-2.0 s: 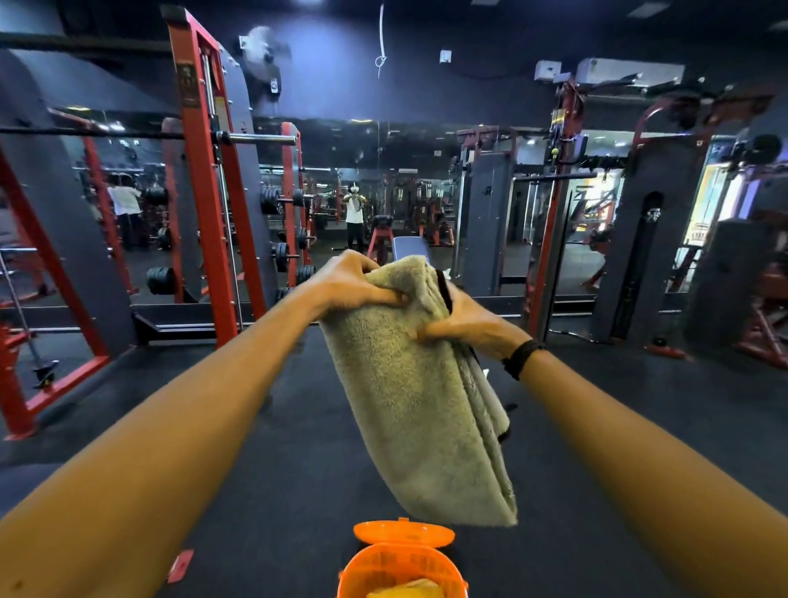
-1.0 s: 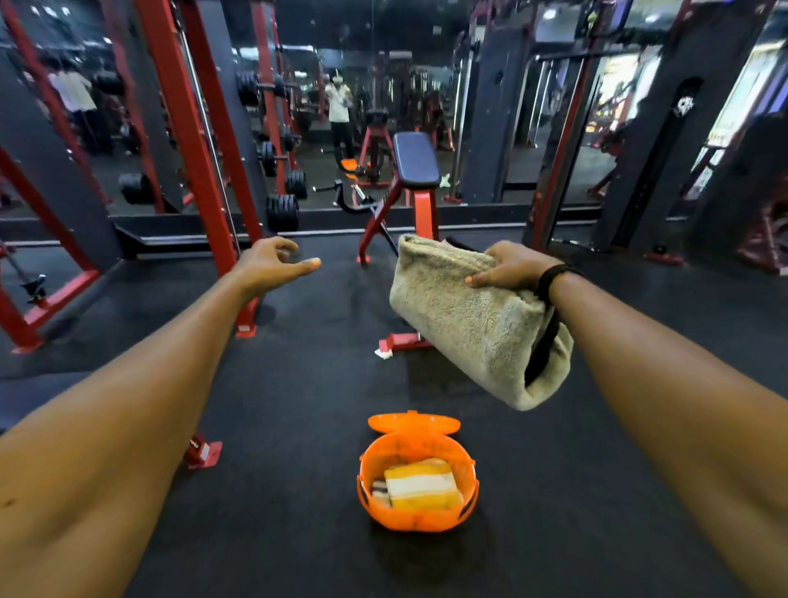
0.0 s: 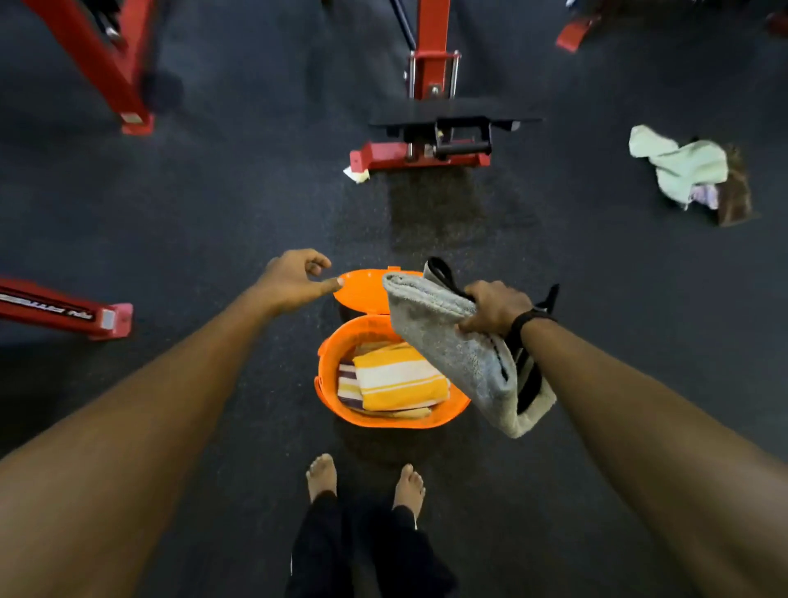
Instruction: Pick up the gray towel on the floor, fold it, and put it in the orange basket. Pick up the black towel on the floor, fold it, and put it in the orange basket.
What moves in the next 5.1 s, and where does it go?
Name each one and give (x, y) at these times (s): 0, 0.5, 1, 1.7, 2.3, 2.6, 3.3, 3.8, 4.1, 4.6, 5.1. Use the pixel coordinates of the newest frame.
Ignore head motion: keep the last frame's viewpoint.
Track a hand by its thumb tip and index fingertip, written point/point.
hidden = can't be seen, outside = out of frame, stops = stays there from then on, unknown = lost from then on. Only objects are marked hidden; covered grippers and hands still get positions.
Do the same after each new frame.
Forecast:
light gray fluffy towel: (465, 351) (385, 366) (397, 379) (404, 362) hidden hidden hidden hidden hidden hidden hidden
left hand: (345, 284)/(330, 269) (350, 354)/(347, 347) (382, 400)/(386, 356) (387, 341)/(380, 306) outside unknown
right hand: (452, 331)/(458, 308) (426, 360)/(424, 345) (418, 413)/(422, 366) (439, 345)/(457, 313) outside unknown

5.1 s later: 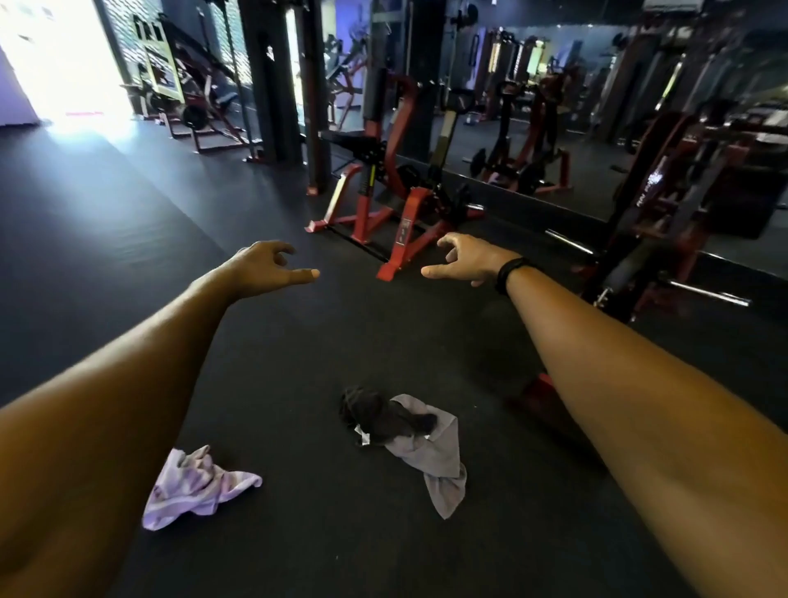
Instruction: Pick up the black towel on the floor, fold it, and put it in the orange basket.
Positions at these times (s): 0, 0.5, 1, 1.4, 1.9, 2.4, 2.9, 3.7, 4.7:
black towel with white tags: (379, 415) (379, 415) (379, 415) (379, 415) (379, 415) (379, 410) (380, 324) (375, 167) (27, 191)
left hand: (321, 270)/(297, 251) (357, 262)/(345, 255) (369, 291)/(358, 291) (370, 334)/(364, 334) (368, 386)/(363, 386) (364, 396)/(360, 395) (365, 301)/(357, 297) (289, 116)/(270, 109) outside
right hand: (421, 271)/(438, 240) (408, 272)/(424, 260) (402, 299)/(413, 294) (400, 340)/(410, 337) (401, 405)/(407, 403) (403, 414)/(401, 415) (397, 297)/(394, 297) (349, 87)/(347, 89) outside

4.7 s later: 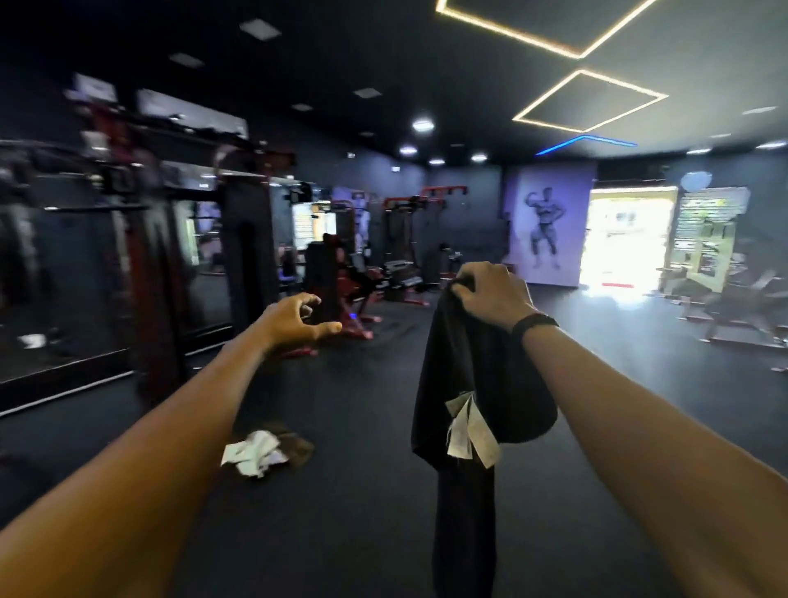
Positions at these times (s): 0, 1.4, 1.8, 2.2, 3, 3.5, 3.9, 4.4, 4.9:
black towel with white tags: (474, 407) outside outside outside outside outside outside outside outside
left hand: (328, 328)/(308, 304) outside outside outside outside outside outside outside outside
right hand: (440, 286)/(442, 283) outside outside outside outside outside outside outside outside

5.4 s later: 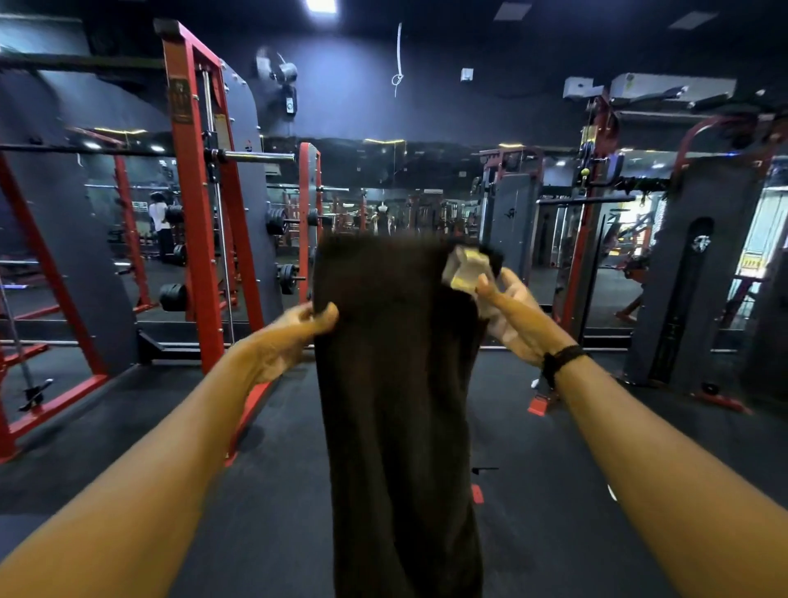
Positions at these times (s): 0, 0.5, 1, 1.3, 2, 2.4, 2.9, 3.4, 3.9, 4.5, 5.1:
black towel with white tags: (400, 413) (405, 462) (374, 457) (383, 463) (388, 434) (400, 418) (402, 438) (401, 358) (394, 450) (391, 419) (386, 407)
left hand: (361, 347)/(354, 341) (371, 421)/(355, 408) (343, 357)/(336, 361) (344, 358)/(335, 356) (330, 324)/(329, 316) (337, 314)/(336, 319) (340, 323)/(329, 308) (364, 363)/(356, 355) (335, 374)/(333, 391) (341, 393)/(342, 379) (321, 349)/(313, 350)
right hand: (455, 317)/(448, 303) (437, 421)/(439, 418) (435, 376)/(428, 364) (423, 373)/(424, 361) (454, 330)/(456, 315) (463, 320)/(463, 310) (465, 327)/(493, 305) (468, 336)/(452, 331) (439, 392)/(447, 389) (446, 377)/(446, 369) (442, 354)/(447, 342)

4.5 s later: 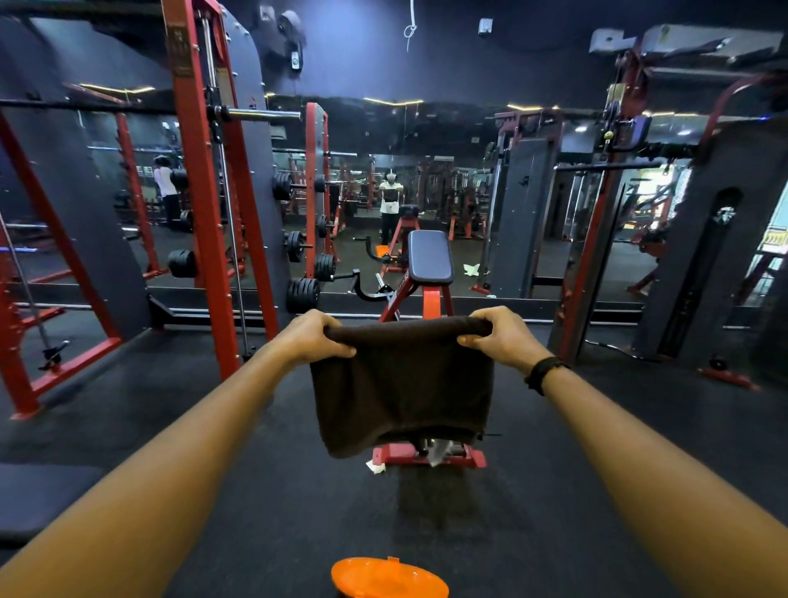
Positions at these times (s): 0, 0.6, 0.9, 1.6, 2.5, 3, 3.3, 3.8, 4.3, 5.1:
black towel with white tags: (401, 382) (396, 371) (393, 386) (400, 378) (367, 390) (371, 377) (391, 350) (403, 425) (400, 521) outside
left hand: (351, 355)/(351, 341) (331, 310)/(323, 311) (343, 318)/(328, 325) (384, 316)/(356, 284) (406, 329)/(385, 310) (370, 368)/(365, 340) (321, 439)/(324, 434) (329, 453)/(326, 454) (344, 521)/(343, 518) outside
right hand: (459, 342)/(459, 334) (456, 317)/(460, 306) (432, 319)/(445, 312) (406, 351)/(411, 306) (394, 346)/(408, 284) (413, 338)/(406, 323) (428, 321)/(433, 312) (423, 396)/(430, 396) (410, 513)/(417, 509) outside

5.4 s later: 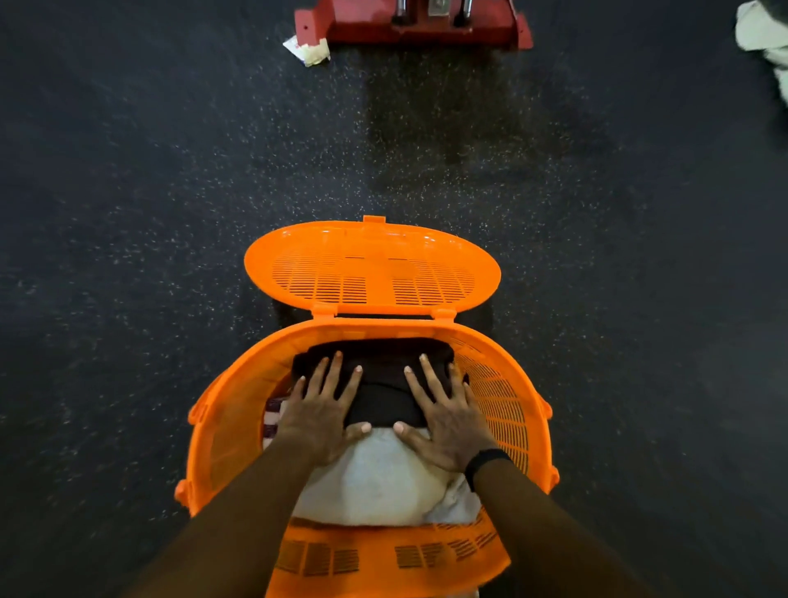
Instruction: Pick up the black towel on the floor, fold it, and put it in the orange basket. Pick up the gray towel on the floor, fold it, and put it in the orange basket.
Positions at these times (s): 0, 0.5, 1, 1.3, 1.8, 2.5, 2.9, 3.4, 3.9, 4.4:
black towel with white tags: (379, 382) (393, 390) (393, 390) hidden hidden hidden hidden hidden hidden hidden
left hand: (371, 418)/(357, 359) (377, 405)/(348, 345) unknown
right hand: (392, 422)/(408, 365) (432, 399)/(444, 341) unknown

